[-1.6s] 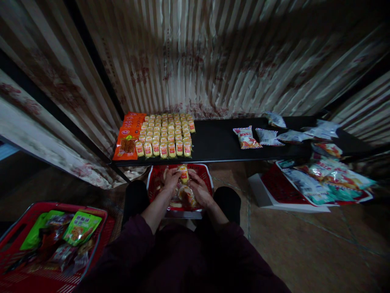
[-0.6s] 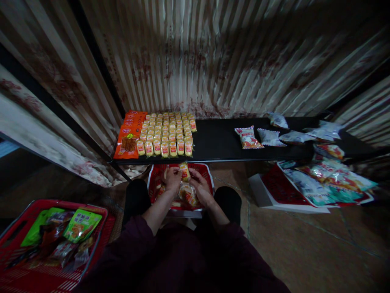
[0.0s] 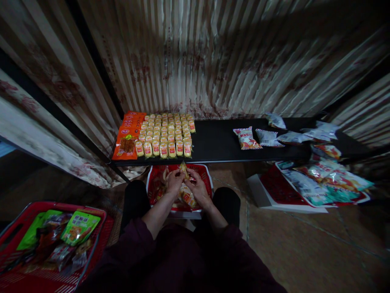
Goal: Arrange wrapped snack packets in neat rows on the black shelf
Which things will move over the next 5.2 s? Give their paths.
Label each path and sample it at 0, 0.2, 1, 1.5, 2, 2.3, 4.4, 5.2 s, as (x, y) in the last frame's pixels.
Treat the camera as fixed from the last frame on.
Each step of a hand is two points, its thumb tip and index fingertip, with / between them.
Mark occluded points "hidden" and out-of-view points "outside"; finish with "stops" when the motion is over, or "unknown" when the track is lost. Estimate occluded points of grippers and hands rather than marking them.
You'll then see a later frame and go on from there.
small yellow snack packet with red label: (183, 171) (184, 171) (183, 172) (185, 173) (186, 174) (186, 173) (188, 173) (193, 169)
left hand: (183, 173)/(184, 171) (184, 173)/(184, 171) (183, 173)/(182, 171) (184, 174)/(182, 174) (185, 175)/(183, 175) (184, 176)/(182, 176) (186, 181)/(188, 174) (189, 179)/(192, 171)

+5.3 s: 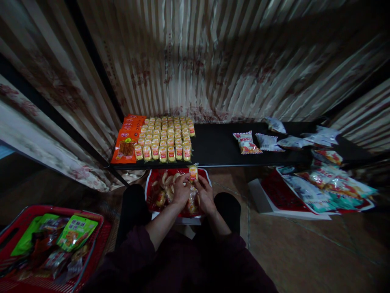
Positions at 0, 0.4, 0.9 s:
small yellow snack packet with red label: (193, 173) (197, 167) (200, 156)
left hand: (188, 183)/(192, 175) (192, 179)/(196, 169) (197, 170)/(200, 161)
right hand: (195, 179)/(195, 174) (199, 174)/(199, 169) (203, 163)/(203, 160)

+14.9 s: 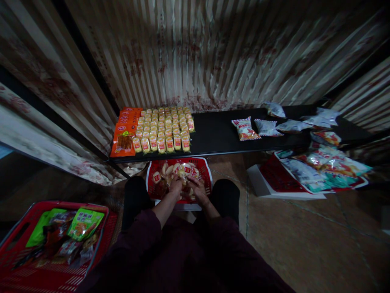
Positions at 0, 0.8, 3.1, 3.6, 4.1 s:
small yellow snack packet with red label: (182, 173) (181, 175) (197, 171) (203, 160) (204, 149)
left hand: (185, 180)/(184, 176) (184, 180)/(182, 177) (194, 178)/(196, 173) (198, 171)/(201, 163) (199, 160)/(204, 153)
right hand: (187, 181)/(187, 177) (187, 182)/(186, 178) (199, 176)/(198, 172) (205, 167)/(205, 162) (207, 155)/(205, 151)

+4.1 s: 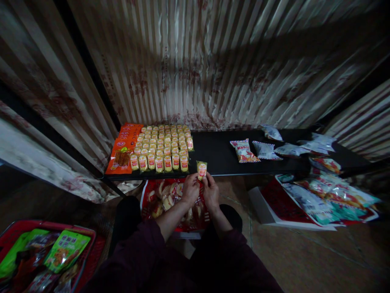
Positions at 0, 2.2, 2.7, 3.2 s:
small yellow snack packet with red label: (202, 170) (192, 148) stops
left hand: (197, 183)/(202, 175) (206, 152)/(209, 147) unknown
right hand: (205, 177)/(203, 172) (196, 154)/(194, 150) stops

